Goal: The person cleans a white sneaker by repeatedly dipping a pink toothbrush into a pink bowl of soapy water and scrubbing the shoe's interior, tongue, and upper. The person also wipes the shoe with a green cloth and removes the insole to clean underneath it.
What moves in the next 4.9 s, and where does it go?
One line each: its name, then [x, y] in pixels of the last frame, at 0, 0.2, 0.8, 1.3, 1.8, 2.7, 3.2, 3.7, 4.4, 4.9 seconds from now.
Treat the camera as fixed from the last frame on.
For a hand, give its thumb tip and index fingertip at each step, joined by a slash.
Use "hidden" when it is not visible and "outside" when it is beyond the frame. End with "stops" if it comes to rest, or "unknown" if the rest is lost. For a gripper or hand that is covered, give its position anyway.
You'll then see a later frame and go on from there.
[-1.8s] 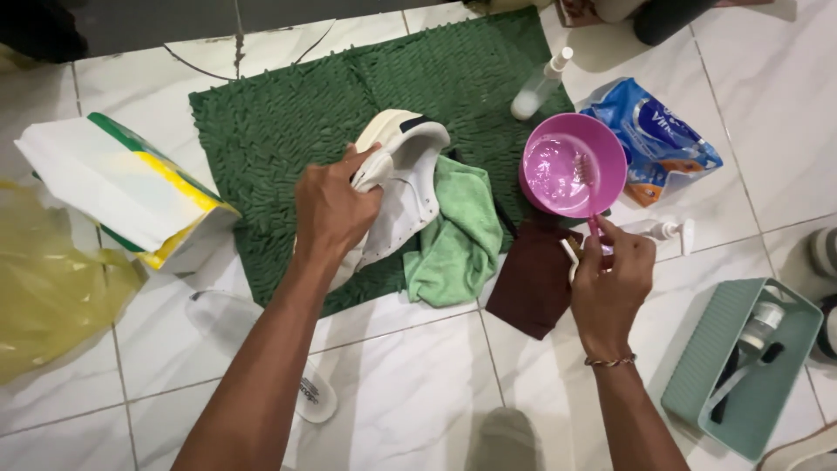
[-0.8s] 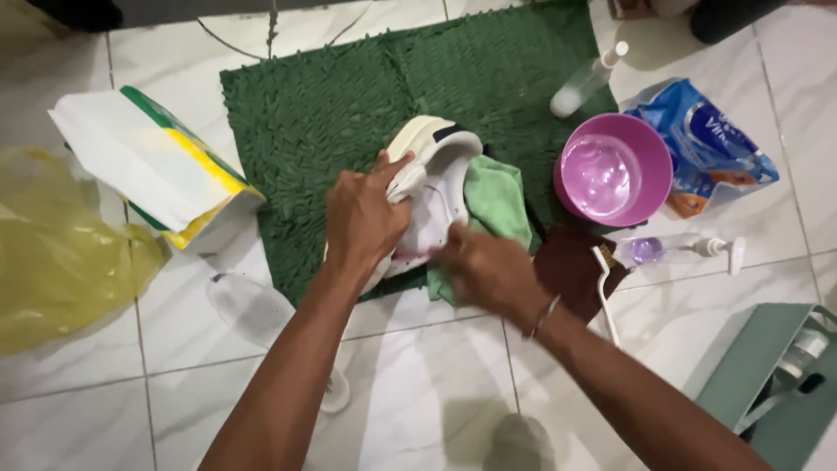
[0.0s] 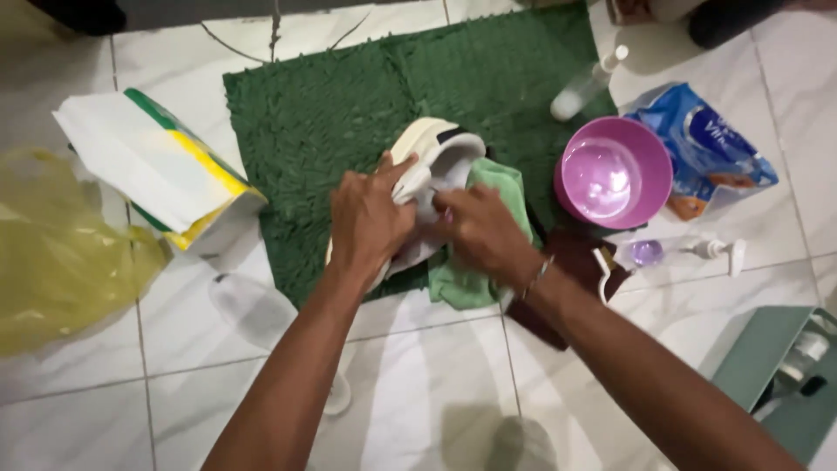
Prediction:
pink toothbrush: [442, 218] [435, 216] [426, 229] [427, 248] [448, 223] [434, 213] [425, 255] [439, 233] [467, 195] [470, 198]
right hand: [443, 228]/[429, 227] [439, 215]/[431, 215] [450, 233]/[433, 235] [457, 268]/[432, 253] [464, 236]/[450, 225] [443, 213]/[435, 208] [448, 274]/[433, 261] [452, 249]/[447, 237] [487, 206]/[472, 197] [489, 216]/[482, 207]

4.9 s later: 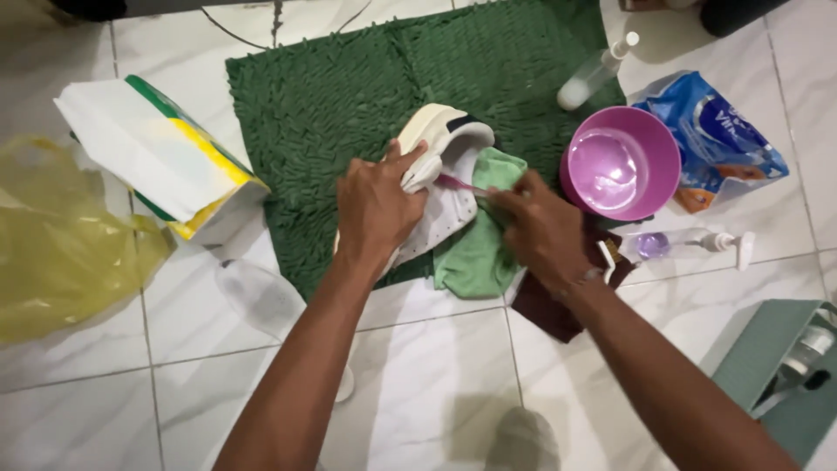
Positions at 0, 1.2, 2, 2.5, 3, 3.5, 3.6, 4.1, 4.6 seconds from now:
pink toothbrush: [477, 191] [467, 204] [474, 189] [472, 209] [454, 230] [451, 211] [469, 177] [469, 180] [468, 185]
right hand: [496, 210]/[489, 201] [492, 224]/[468, 208] [497, 213]/[479, 198] [493, 225]/[480, 213] [481, 254]/[459, 236] [485, 199]/[463, 206] [487, 172]/[480, 163] [487, 184]/[476, 168] [484, 198]/[481, 179]

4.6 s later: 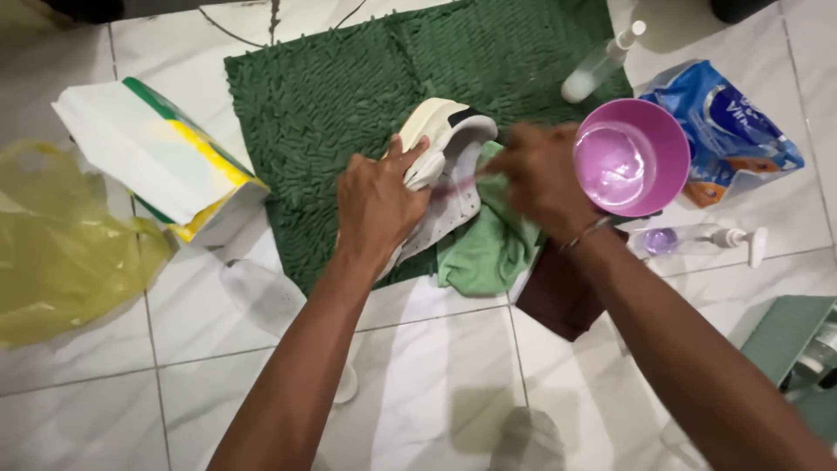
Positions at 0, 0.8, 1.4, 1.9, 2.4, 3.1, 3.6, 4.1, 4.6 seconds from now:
pink toothbrush: [471, 181] [482, 178] [480, 168] [472, 194] [470, 193] [474, 188] [439, 240] [450, 243] [482, 211]
left hand: [422, 185]/[424, 138] [428, 177]/[423, 138] [420, 186]/[427, 140] [421, 177]/[419, 135] [425, 184]/[428, 139] [425, 182]/[424, 137] [418, 177]/[424, 131] [419, 182]/[423, 136] [413, 163]/[411, 128]
right hand: [486, 194]/[484, 174] [498, 180]/[499, 176] [494, 175]/[495, 167] [499, 219]/[483, 197] [497, 218]/[478, 205] [494, 209]/[476, 194] [471, 263]/[443, 243] [477, 264]/[476, 246] [503, 239]/[493, 226]

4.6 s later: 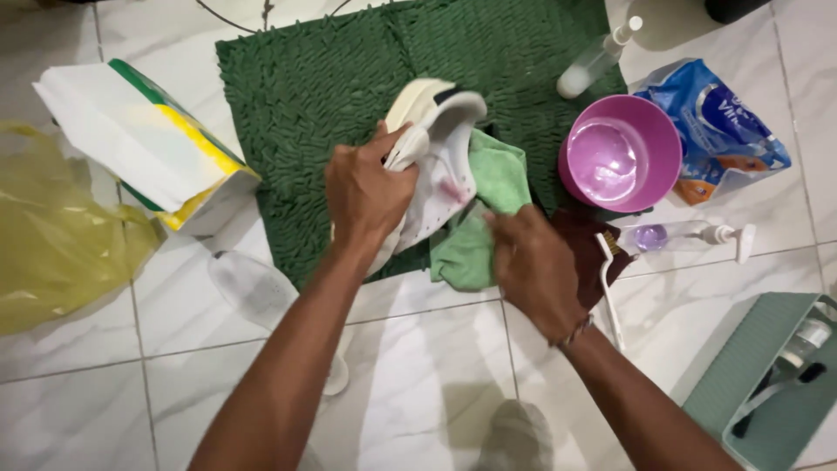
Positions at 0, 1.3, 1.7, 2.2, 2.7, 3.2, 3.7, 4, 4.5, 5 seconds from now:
pink toothbrush: [476, 208] [475, 209] [453, 220] [442, 224] [432, 225] [448, 187] [452, 179] [430, 221] [526, 210] [658, 194]
left hand: [407, 159]/[406, 123] [408, 152]/[402, 111] [405, 145]/[388, 107] [408, 146]/[380, 108] [409, 148]/[396, 106] [409, 151]/[401, 109] [412, 150]/[398, 109] [407, 150]/[400, 108] [412, 157]/[402, 113] [425, 161]/[399, 115]
right hand: [497, 237]/[487, 224] [489, 235]/[482, 223] [488, 241]/[471, 226] [466, 245]/[450, 229] [453, 250]/[436, 231] [469, 211]/[448, 187] [473, 206]/[456, 181] [468, 237]/[454, 215] [526, 185]/[522, 177] [664, 217]/[679, 191]

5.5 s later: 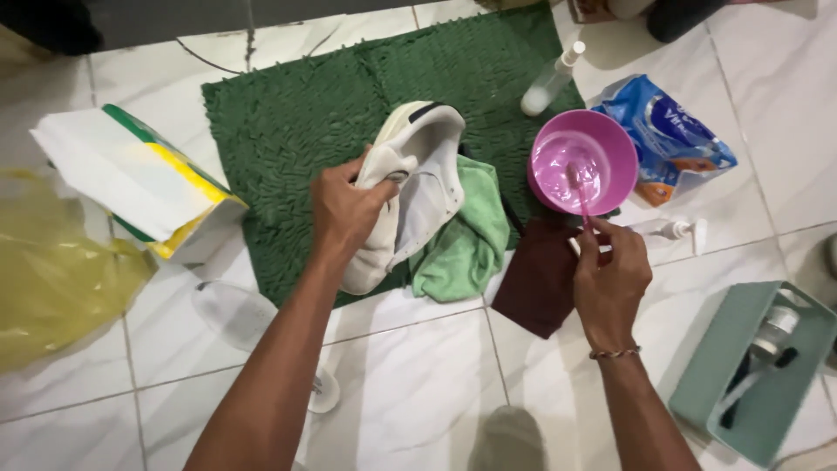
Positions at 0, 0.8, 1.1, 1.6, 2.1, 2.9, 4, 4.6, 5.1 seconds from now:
white sneaker: [405, 194] [396, 201] [396, 196] [400, 199] [403, 196] [407, 193] [403, 177] [400, 177] [392, 181]
pink toothbrush: [585, 212] [411, 253] [416, 229] [415, 219] [417, 229] [436, 215] [444, 179] [442, 180] [450, 179]
left hand: [393, 183]/[376, 147] [391, 186]/[380, 161] [390, 187]/[378, 158] [397, 189]/[389, 154] [398, 191]/[397, 155] [406, 196]/[403, 155] [402, 176]/[385, 142] [395, 176]/[379, 148] [385, 182]/[371, 152]
right hand: [585, 235]/[592, 222] [434, 269]/[420, 251] [441, 233]/[425, 227] [439, 210]/[427, 208] [448, 199]/[438, 198] [465, 210]/[451, 208] [472, 195]/[456, 187] [466, 203]/[456, 193] [473, 205]/[460, 195]

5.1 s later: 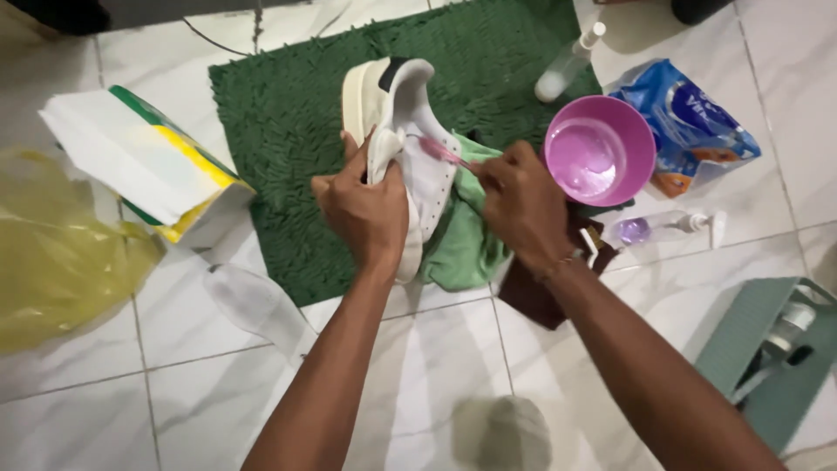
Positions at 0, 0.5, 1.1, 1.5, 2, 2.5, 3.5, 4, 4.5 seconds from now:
white sneaker: [400, 162] [403, 166] [404, 170] [394, 173] [389, 184] [390, 176] [376, 136] [384, 129] [401, 139]
pink toothbrush: [460, 161] [458, 170] [469, 154] [438, 179] [443, 195] [437, 244] [415, 267] [420, 222] [490, 197]
left hand: [392, 163]/[379, 131] [395, 161]/[373, 133] [394, 161]/[369, 132] [379, 168]/[356, 133] [374, 171]/[362, 148] [377, 165]/[353, 134] [371, 137]/[356, 103] [377, 128]/[365, 98] [391, 126]/[372, 103]
right hand: [483, 189]/[470, 178] [487, 189]/[467, 180] [505, 154]/[487, 152] [463, 197]/[464, 190] [454, 228]/[443, 214] [460, 267]/[443, 248] [421, 280]/[425, 277] [420, 260]/[422, 253] [479, 244]/[479, 247]

